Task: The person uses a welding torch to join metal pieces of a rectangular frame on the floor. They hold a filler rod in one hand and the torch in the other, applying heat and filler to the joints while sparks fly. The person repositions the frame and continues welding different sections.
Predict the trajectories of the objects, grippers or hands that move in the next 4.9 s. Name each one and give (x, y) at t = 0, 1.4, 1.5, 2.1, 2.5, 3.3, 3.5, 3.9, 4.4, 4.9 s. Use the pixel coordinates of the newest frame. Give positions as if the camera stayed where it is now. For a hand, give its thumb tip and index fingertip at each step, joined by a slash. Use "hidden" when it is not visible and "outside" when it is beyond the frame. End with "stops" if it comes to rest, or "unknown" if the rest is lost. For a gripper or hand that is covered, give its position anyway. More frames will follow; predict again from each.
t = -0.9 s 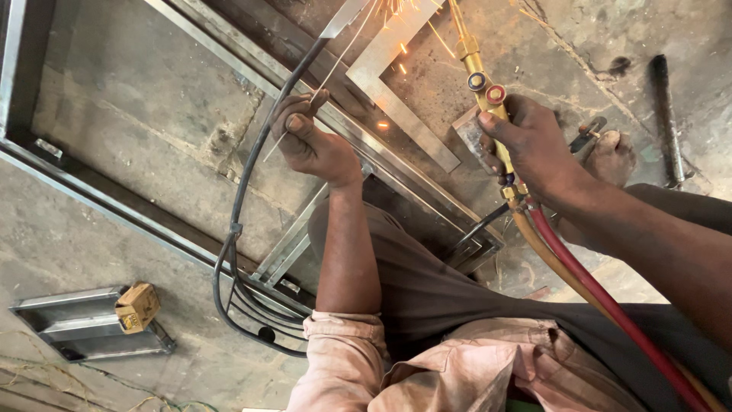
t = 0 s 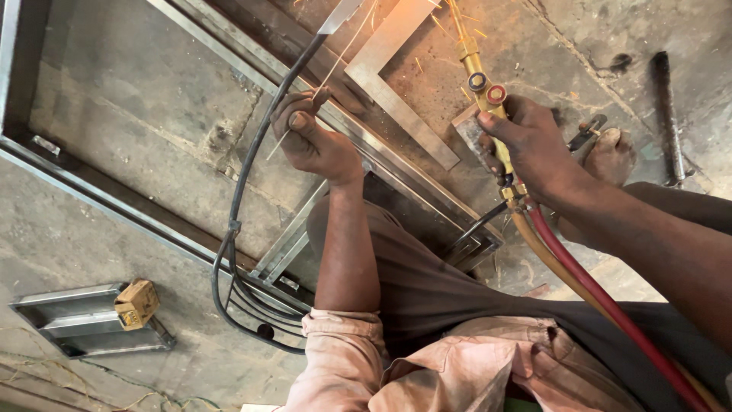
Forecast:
brass welding torch with hoses: (489, 109) (489, 113) (489, 112) (490, 111) (490, 112) (488, 112) (488, 113) (507, 109) (545, 80) (479, 107)
thin filler rod: (323, 84) (320, 87) (318, 87) (317, 88) (315, 90) (316, 88) (315, 88) (312, 90) (159, 33) outside
steel L-shaped square: (365, 73) (365, 73) (365, 73) (365, 73) (365, 73) (365, 73) (365, 73) (365, 73) (365, 73) (404, 52)
left hand: (296, 120)/(308, 106) (292, 117)/(304, 104) (290, 117)/(301, 102) (291, 115)/(306, 103) (289, 116)/(302, 100) (290, 114)/(303, 99) (290, 115)/(302, 99) (287, 124)/(293, 103) (188, 1)/outside outside
right hand: (479, 116)/(482, 122) (480, 117)/(480, 124) (479, 117)/(479, 127) (482, 115)/(481, 119) (481, 117)/(481, 121) (481, 115)/(479, 117) (480, 117)/(479, 121) (498, 115)/(496, 119) (541, 90)/(529, 87) (508, 81)/(465, 124)

